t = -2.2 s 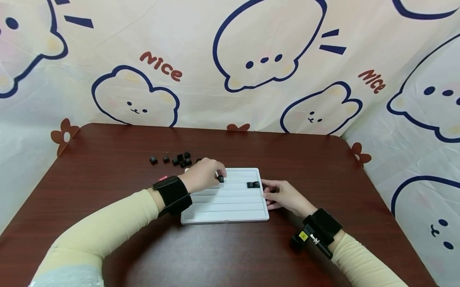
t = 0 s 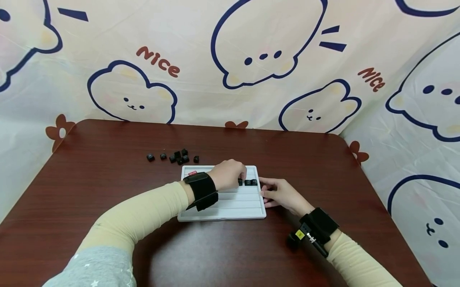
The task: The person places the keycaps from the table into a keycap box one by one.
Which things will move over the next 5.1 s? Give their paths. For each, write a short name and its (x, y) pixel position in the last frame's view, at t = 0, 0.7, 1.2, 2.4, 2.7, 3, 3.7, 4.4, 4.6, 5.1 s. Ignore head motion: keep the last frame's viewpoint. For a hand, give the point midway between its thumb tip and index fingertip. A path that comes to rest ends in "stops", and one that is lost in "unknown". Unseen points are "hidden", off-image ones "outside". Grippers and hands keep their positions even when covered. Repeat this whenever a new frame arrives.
left hand: (247, 183) (248, 183) (250, 183) (247, 178) (239, 175) (220, 167) (164, 149) (160, 157) stops

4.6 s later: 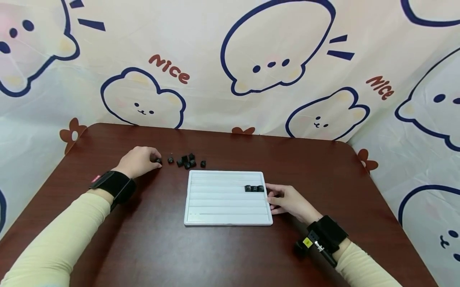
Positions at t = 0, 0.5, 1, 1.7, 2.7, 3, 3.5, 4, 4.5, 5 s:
black keycap: (158, 161) (158, 161) (164, 161) (173, 166) (186, 169) (188, 169) (196, 173) (202, 175) (208, 178) (217, 181)
left hand: (168, 162) (168, 162) (173, 162) (182, 166) (197, 171) (199, 172) (206, 174) (212, 177) (219, 180) (227, 183)

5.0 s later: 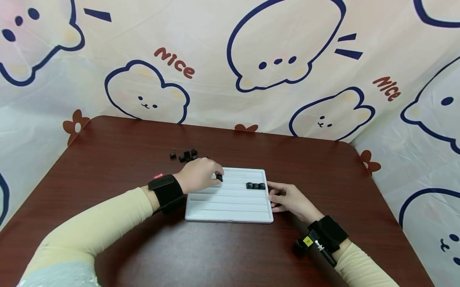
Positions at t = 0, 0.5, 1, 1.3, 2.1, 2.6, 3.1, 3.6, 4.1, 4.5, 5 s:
black keycap: (219, 178) (228, 181) (236, 183) (240, 183) (243, 184) stops
left hand: (229, 180) (238, 185) (246, 185) (250, 185) (250, 185) (253, 185) (253, 186) (253, 185) (253, 182) (248, 172) (216, 155)

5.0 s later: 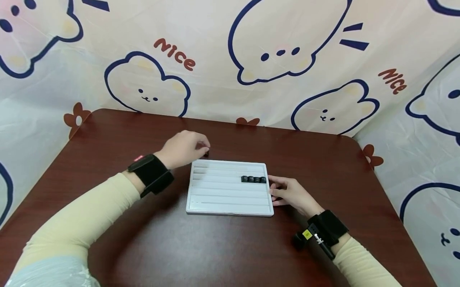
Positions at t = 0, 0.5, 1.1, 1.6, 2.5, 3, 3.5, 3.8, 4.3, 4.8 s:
black keycap: (174, 149) (174, 149) (174, 149) (174, 148) (174, 149) (173, 149) (174, 150) (178, 152) (189, 155) (209, 161)
left hand: (217, 149) (178, 137) (183, 145) (183, 147) (183, 150) (181, 150) (184, 150) (188, 154) (200, 156) (219, 162)

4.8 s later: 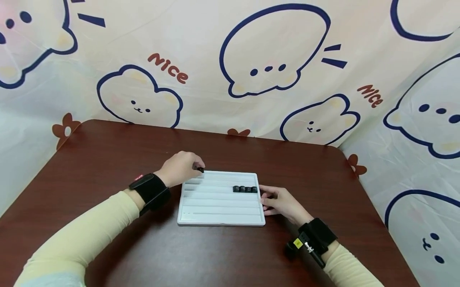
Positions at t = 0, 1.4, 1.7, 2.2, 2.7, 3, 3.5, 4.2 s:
black keycap: (201, 170) (218, 181) (222, 183) (227, 185) (230, 187) stops
left hand: (211, 171) (228, 184) (232, 185) (236, 187) (238, 189) (238, 189) (237, 187) (188, 182)

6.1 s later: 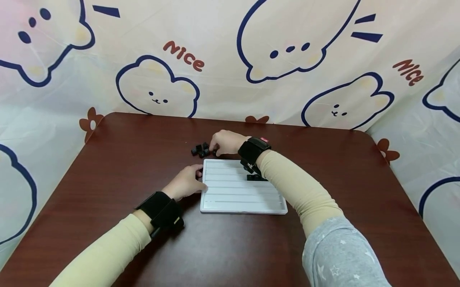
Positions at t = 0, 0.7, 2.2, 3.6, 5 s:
black keycap: (216, 152) (218, 152) (235, 161) (241, 174) (244, 177)
right hand: (221, 154) (225, 155) (243, 163) (249, 176) (249, 173)

